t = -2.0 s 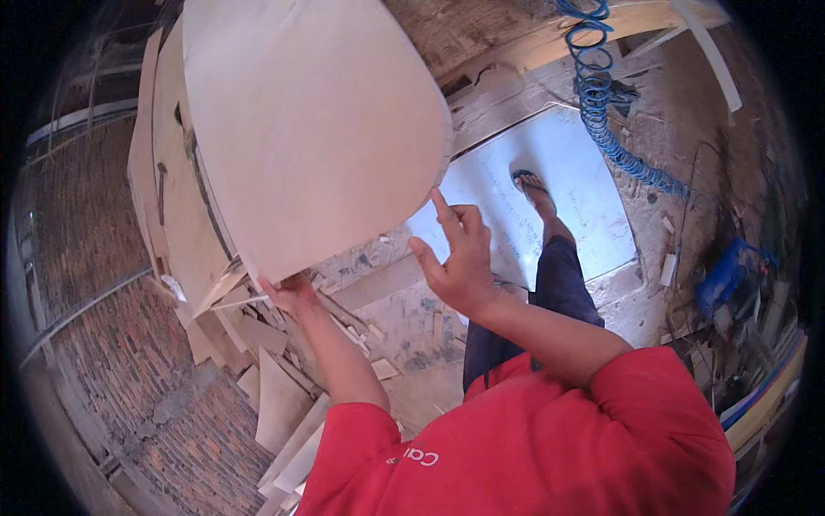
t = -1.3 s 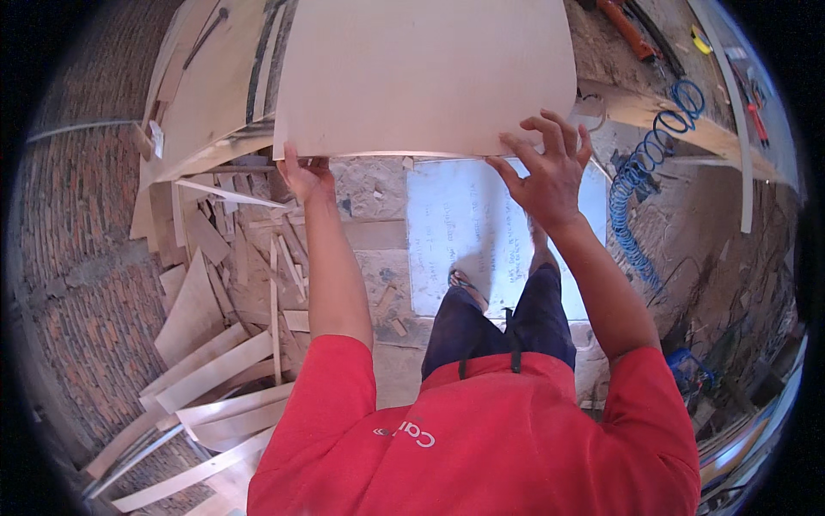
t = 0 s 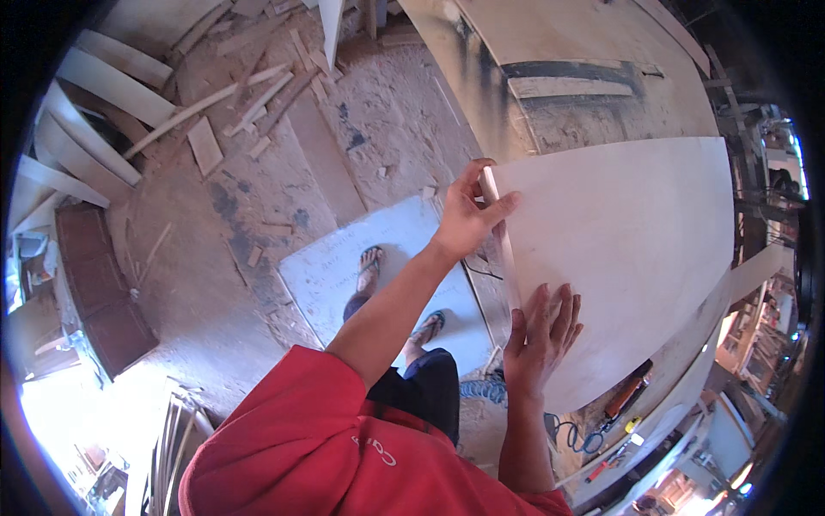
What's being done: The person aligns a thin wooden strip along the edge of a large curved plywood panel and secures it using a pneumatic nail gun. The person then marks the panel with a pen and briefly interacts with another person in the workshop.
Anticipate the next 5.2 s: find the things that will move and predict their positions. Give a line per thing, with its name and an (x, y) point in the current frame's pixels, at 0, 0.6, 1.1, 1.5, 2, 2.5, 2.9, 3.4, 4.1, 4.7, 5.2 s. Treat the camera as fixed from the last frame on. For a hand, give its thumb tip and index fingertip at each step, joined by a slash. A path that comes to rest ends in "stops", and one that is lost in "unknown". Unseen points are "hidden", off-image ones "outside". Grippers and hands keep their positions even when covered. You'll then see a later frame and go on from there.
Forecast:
large curved plywood panel: (619, 245) (592, 219) (579, 219) (576, 226) (574, 232) (570, 224) (561, 217) (558, 206) (583, 242) (586, 272) (583, 266)
orange pneumatic nail gun: (628, 391) (628, 391) (628, 391) (628, 391) (628, 391) hidden hidden hidden hidden (640, 390) (706, 389)
left hand: (517, 198)/(500, 171) (519, 186)/(497, 158) (520, 196)/(503, 163) (518, 200)/(504, 173) (518, 207)/(508, 180) (525, 220)/(517, 182) (527, 213)/(517, 184) (531, 215)/(516, 189) (516, 223)/(504, 204) (530, 207)/(521, 193) (542, 217)/(530, 199)
right hand: (519, 312)/(545, 286) (523, 307)/(548, 274) (528, 310)/(553, 276) (531, 314)/(557, 282) (522, 269)/(539, 233) (525, 268)/(544, 232) (526, 269)/(547, 235) (530, 272)/(550, 238) (532, 295)/(555, 263) (629, 390)/(637, 394) (710, 386)/(721, 379)

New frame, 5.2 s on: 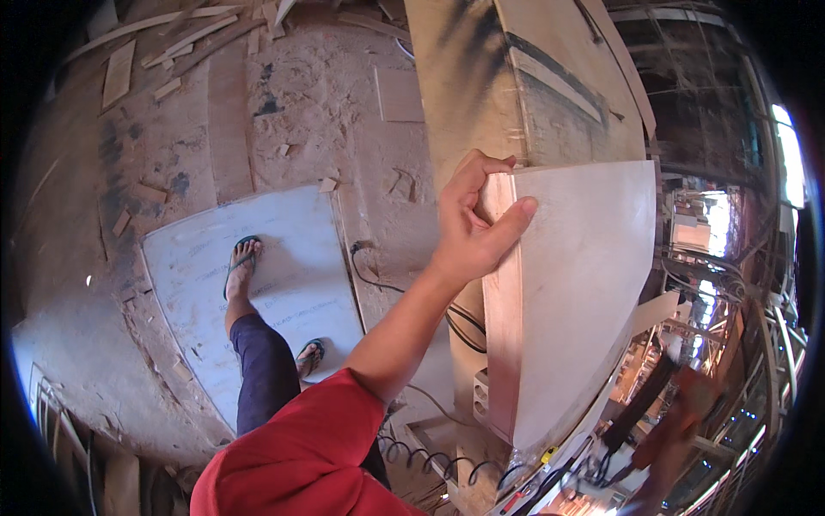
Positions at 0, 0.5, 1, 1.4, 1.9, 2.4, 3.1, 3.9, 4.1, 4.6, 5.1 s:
large curved plywood panel: (577, 271) (572, 229) (574, 230) (575, 233) (574, 238) (585, 220) (588, 246) (588, 251) (569, 276) stops
orange pneumatic nail gun: (670, 406) (638, 278) (634, 283) (635, 291) (634, 292) (621, 268) (610, 296) (593, 305) (571, 377) (522, 496) (549, 431)
left hand: (529, 203)/(515, 179) (528, 201)/(509, 178) (530, 202)/(511, 178) (533, 203)/(514, 179) (507, 207)/(513, 178) (503, 202)/(504, 183) (502, 216)/(501, 195) (480, 208)/(487, 192) (396, 150)/(400, 150) (448, 109)/(434, 109) (439, 96)/(411, 93)
right hand: (672, 403)/(678, 395) (627, 316)/(638, 284) (613, 317)/(629, 284) (612, 328)/(620, 308) (613, 332)/(620, 313) (611, 294)/(608, 294) (599, 312)/(597, 322) (582, 324)/(578, 311) (569, 399)/(562, 392) (528, 503)/(524, 489) (536, 429)/(553, 426)

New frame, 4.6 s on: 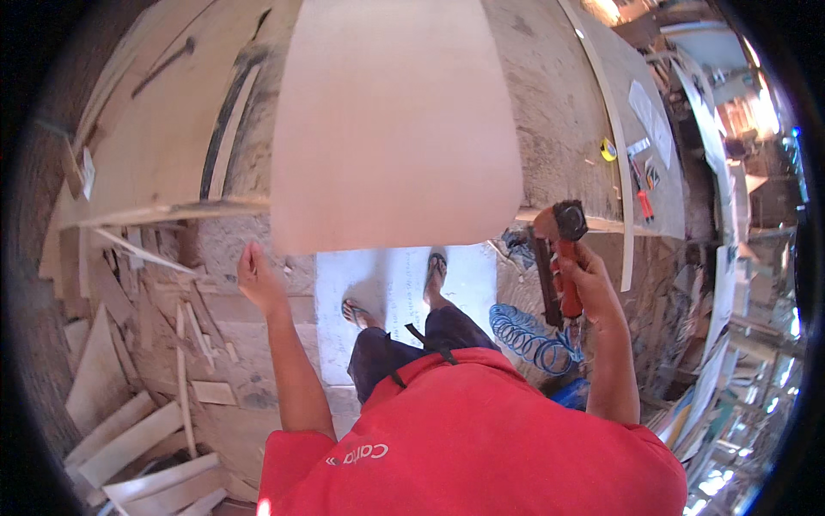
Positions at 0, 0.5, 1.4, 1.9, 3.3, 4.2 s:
large curved plywood panel: (393, 123) (393, 123) (392, 89) (397, 97) (376, 135) (355, 135)
orange pneumatic nail gun: (561, 252) (567, 153) (567, 173) stops
left hand: (253, 250)/(255, 246) (248, 243)/(248, 249) (276, 251)/(269, 257) (297, 252)/(284, 242) (297, 230)/(290, 213) (298, 221)/(294, 212)
right hand: (560, 258)/(557, 245) (557, 165)/(567, 146) (499, 184)/(510, 177) (510, 174)/(519, 167) (302, 230)/(291, 199) (298, 226)/(287, 200)

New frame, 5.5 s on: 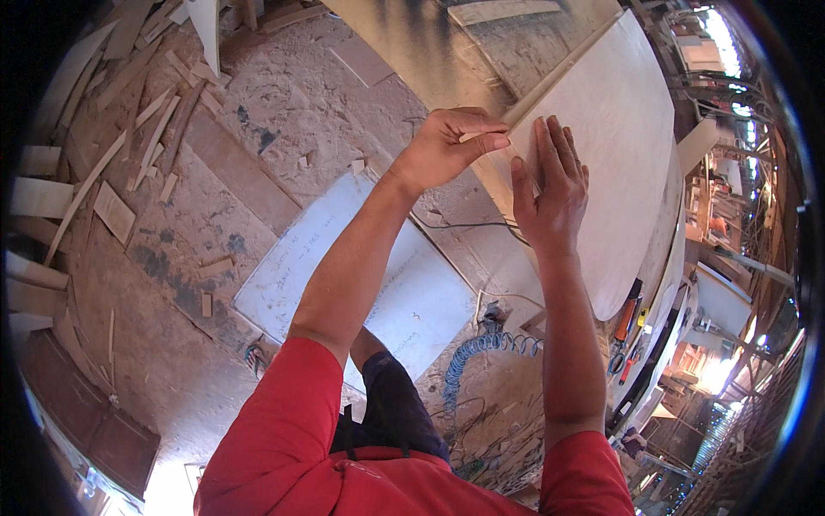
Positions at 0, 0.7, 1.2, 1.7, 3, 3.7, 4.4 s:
large curved plywood panel: (612, 155) (613, 158) (612, 158) (579, 176) (594, 120) stops
orange pneumatic nail gun: (627, 317) (627, 317) (627, 317) (627, 317) (613, 176) (610, 173) (607, 187)
left hand: (502, 143)/(507, 133) (506, 145)/(507, 134) (505, 143)/(505, 134) (473, 136)/(479, 131) (505, 165)/(505, 150) (505, 166)/(506, 150) (491, 165)/(498, 149)
right hand: (516, 158)/(541, 123) (518, 157)/(540, 124) (521, 158)/(545, 125) (641, 323)/(649, 323) (603, 217)/(610, 214) (605, 216)/(615, 214) (588, 219)/(594, 209)

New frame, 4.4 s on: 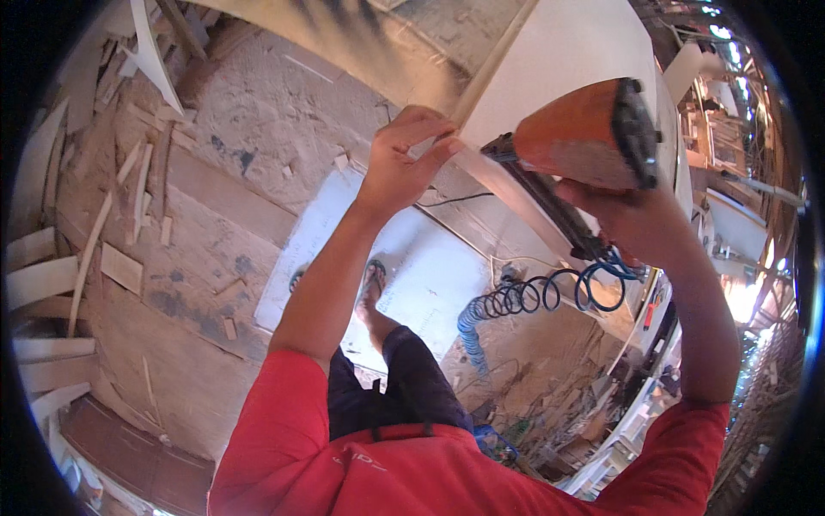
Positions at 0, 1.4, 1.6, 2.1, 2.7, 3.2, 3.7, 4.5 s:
large curved plywood panel: (567, 71) (645, 86) stops
orange pneumatic nail gun: (574, 155) (444, 402) (472, 393) (404, 419) (440, 389) (524, 425) hidden hidden
left hand: (455, 147)/(458, 129) (531, 233)/(559, 209) (534, 234)/(562, 217) (519, 205)/(546, 185) (744, 369)/(731, 370) unknown
right hand: (562, 188)/(571, 174) (457, 405)/(446, 411) (484, 390)/(480, 398) (421, 413)/(413, 422) (453, 393)/(440, 405) (575, 360)/(558, 366) (619, 328)/(603, 336) (584, 357)/(570, 365)

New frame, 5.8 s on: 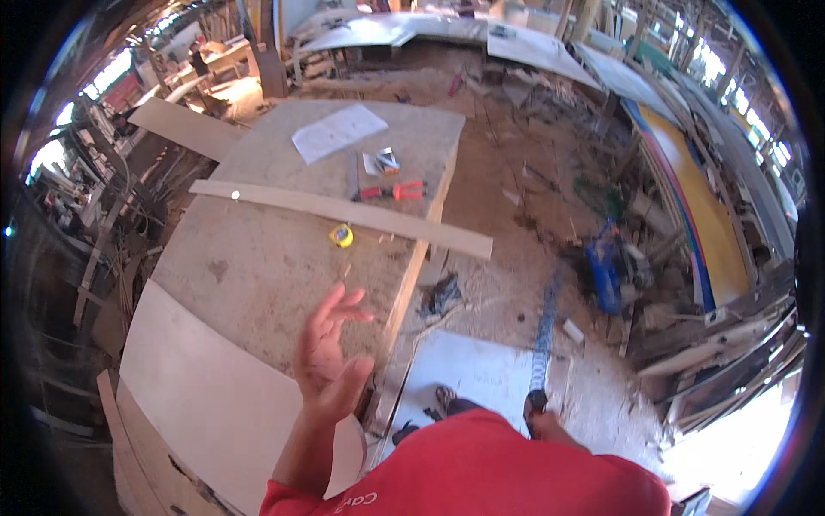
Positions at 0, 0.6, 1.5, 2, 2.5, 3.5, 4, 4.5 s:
orange pneumatic nail gun: (536, 406) (523, 381) (519, 385) (520, 382) (515, 388) (511, 390) (510, 400) (510, 382)
left hand: (368, 355)/(333, 287) (286, 401)/(279, 398) (287, 415)/(273, 410) (288, 414)/(273, 409) (286, 415)/(272, 411) (278, 413)/(265, 410) (282, 412)/(269, 407) (285, 414)/(271, 409)
right hand: (528, 414)/(535, 421) (517, 397)/(531, 396) (513, 400)/(525, 400) (512, 396)/(524, 396) (508, 403)/(521, 406) (507, 406)/(518, 406) (505, 412)/(517, 414) (508, 398)/(519, 400)

